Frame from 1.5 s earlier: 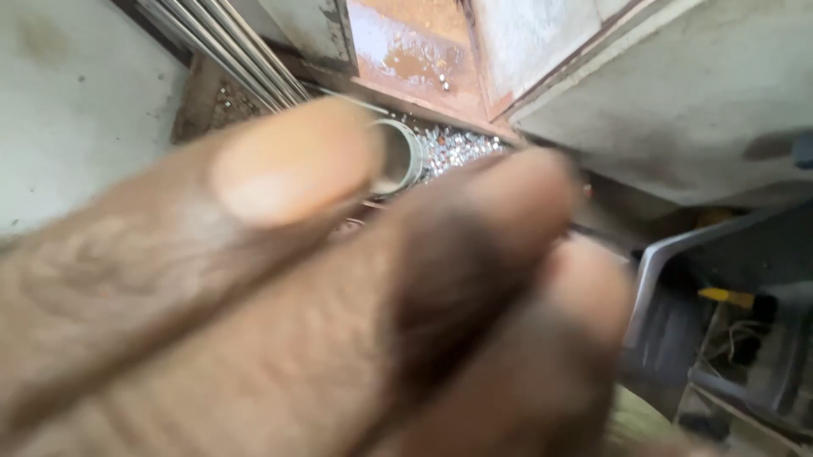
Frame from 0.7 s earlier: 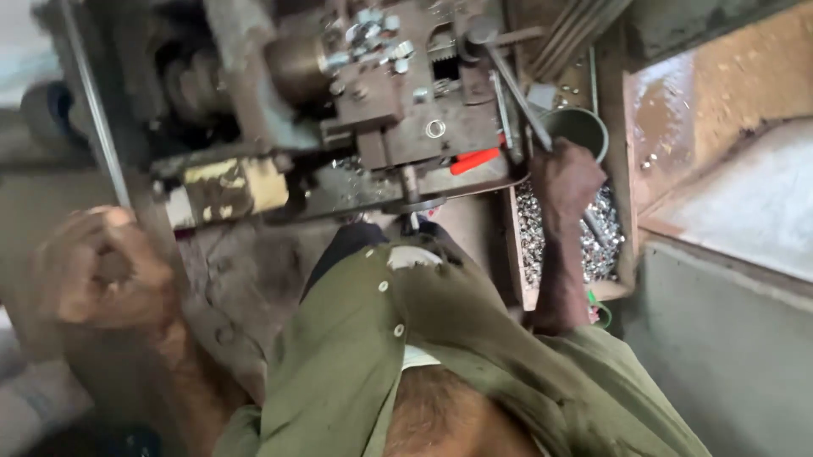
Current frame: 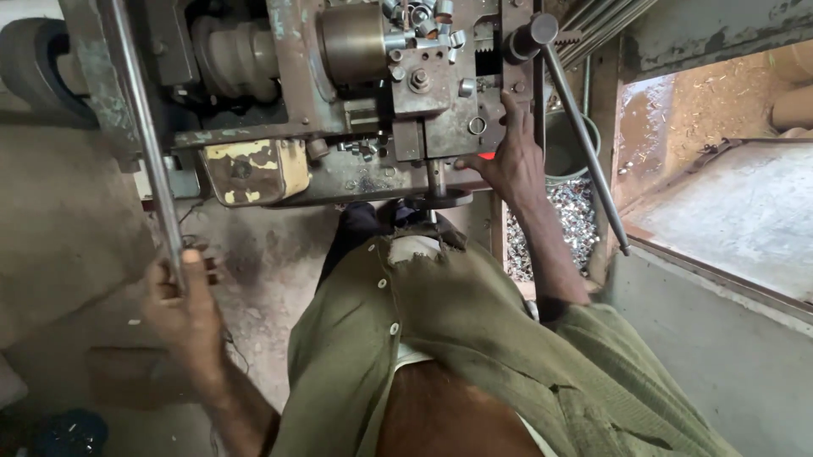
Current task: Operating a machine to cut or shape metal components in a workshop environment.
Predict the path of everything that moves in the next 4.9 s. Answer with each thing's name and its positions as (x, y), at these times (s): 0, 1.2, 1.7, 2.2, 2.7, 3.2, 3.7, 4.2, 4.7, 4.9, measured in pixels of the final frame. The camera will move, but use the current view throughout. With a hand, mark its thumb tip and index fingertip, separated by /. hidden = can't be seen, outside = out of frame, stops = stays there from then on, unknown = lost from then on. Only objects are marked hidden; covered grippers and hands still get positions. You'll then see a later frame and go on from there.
long steel collet lever: (145, 133) (211, 136) (211, 141) (214, 142) (216, 138) (205, 130) (201, 124) (189, 116) (180, 107) (179, 105)
left hand: (189, 251)/(177, 238) (221, 235)/(213, 230) (222, 239)/(215, 232) (224, 236)/(215, 228) (226, 237)/(217, 228) (217, 247)/(210, 240) (212, 246)/(203, 238) (207, 243)/(202, 239) (203, 242)/(195, 238) (200, 240)/(188, 234)
right hand: (462, 161)/(510, 91) (476, 98)/(481, 56) (484, 93)/(485, 66) (480, 80)/(474, 65) (479, 80)/(470, 67) (454, 80)/(453, 48) (502, 83)/(490, 66) (504, 84)/(511, 74) (498, 155)/(506, 136) (510, 190)/(510, 181)

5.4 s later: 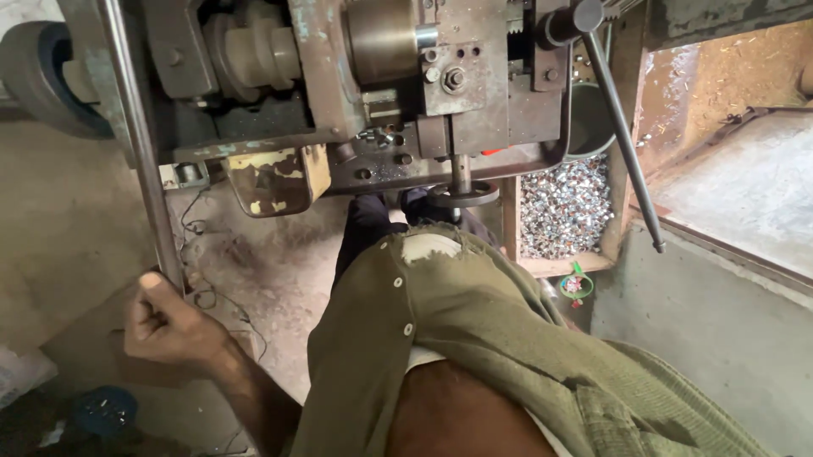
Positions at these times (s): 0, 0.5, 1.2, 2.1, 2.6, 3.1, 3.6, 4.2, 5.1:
long steel collet lever: (142, 146) (145, 158) (133, 143) (115, 153) (112, 159) (112, 159) (112, 167) (111, 167) (118, 164)
left hand: (150, 270)/(172, 275) (122, 335)/(91, 299) (70, 353)/(37, 340) (52, 354)/(35, 347) (8, 368)/(33, 338) (53, 369)/(31, 352) (32, 392)/(12, 356) (74, 342)/(16, 370) (73, 357)/(32, 358)
right hand: (504, 236)/(508, 231) (464, 224)/(466, 205) (475, 220)/(467, 229) (444, 225)/(435, 212) (466, 232)/(458, 232) (476, 229)/(469, 231) (443, 234)/(442, 234) (513, 209)/(482, 225) (529, 199)/(501, 231)

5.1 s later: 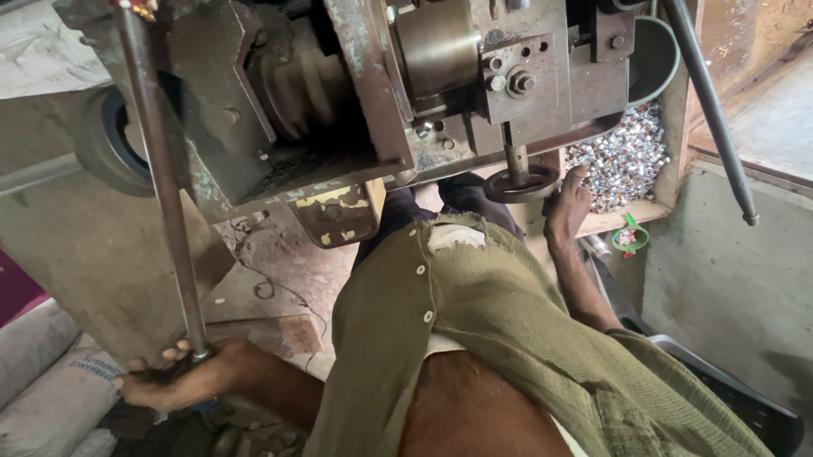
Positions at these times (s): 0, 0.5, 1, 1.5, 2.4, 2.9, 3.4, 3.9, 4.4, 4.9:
left hand: (161, 370)/(127, 371) (167, 345)/(121, 372) (158, 366)/(136, 353) (109, 387)/(123, 350) (140, 399)/(124, 349) (187, 353)/(111, 374) (143, 394)/(122, 359) (201, 340)/(123, 372) (132, 395)/(116, 355) (149, 385)/(123, 363)
right hand: (585, 172)/(552, 206) (516, 183)/(518, 175) (522, 188)/(520, 180) (523, 195)/(517, 187) (581, 172)/(545, 204) (550, 175)/(533, 196) (521, 201)/(512, 197) (493, 202)/(495, 194) (495, 205)/(495, 199) (583, 173)/(548, 200)

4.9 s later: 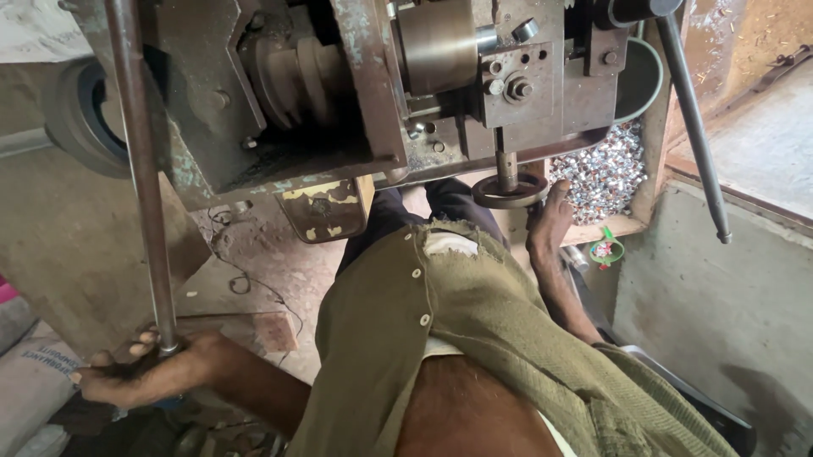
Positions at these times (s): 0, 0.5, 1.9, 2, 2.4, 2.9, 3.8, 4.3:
left hand: (121, 385)/(93, 361) (114, 402)/(97, 357) (109, 393)/(85, 363) (108, 398)/(83, 362) (135, 345)/(83, 374) (116, 391)/(84, 368) (129, 373)/(85, 381) (127, 364)/(81, 373)
right hand: (569, 182)/(534, 208) (506, 195)/(498, 212) (486, 212)/(482, 213) (507, 200)/(493, 208) (566, 185)/(529, 198) (554, 182)/(524, 205) (486, 196)/(480, 195) (482, 211)/(484, 197)

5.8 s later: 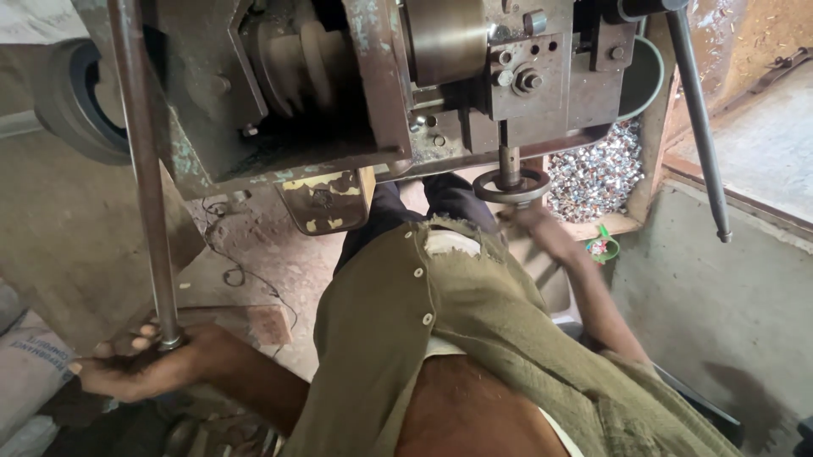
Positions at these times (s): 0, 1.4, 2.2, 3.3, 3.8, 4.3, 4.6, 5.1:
left hand: (153, 339)/(81, 367) (122, 383)/(74, 366) (140, 351)/(84, 367) (130, 353)/(80, 365) (132, 343)/(75, 370) (132, 354)/(78, 370) (125, 361)/(81, 367) (138, 336)/(88, 370)
right hand: (512, 207)/(503, 202) (571, 185)/(531, 196) (499, 192)/(491, 189) (485, 204)/(490, 190) (574, 183)/(534, 196) (556, 181)/(525, 191) (499, 189)/(499, 185) (497, 190)/(490, 186)

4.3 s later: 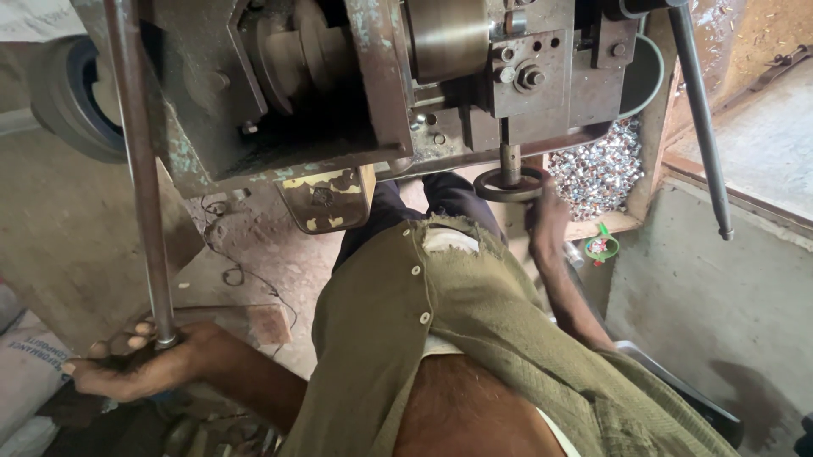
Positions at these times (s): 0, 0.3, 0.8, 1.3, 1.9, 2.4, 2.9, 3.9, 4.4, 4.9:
left hand: (128, 350)/(73, 366) (121, 357)/(77, 363) (134, 333)/(83, 367) (135, 348)/(79, 374) (133, 337)/(74, 374) (131, 354)/(79, 364) (140, 334)/(78, 372) (151, 335)/(76, 376) (129, 330)/(69, 367) (138, 339)/(78, 370)
right hand: (556, 178)/(525, 188) (498, 186)/(499, 183) (496, 187)/(489, 183) (501, 191)/(500, 182) (572, 183)/(528, 196) (571, 177)/(528, 195) (527, 200)/(519, 198) (485, 205)/(483, 196) (574, 177)/(529, 196) (496, 185)/(502, 186)

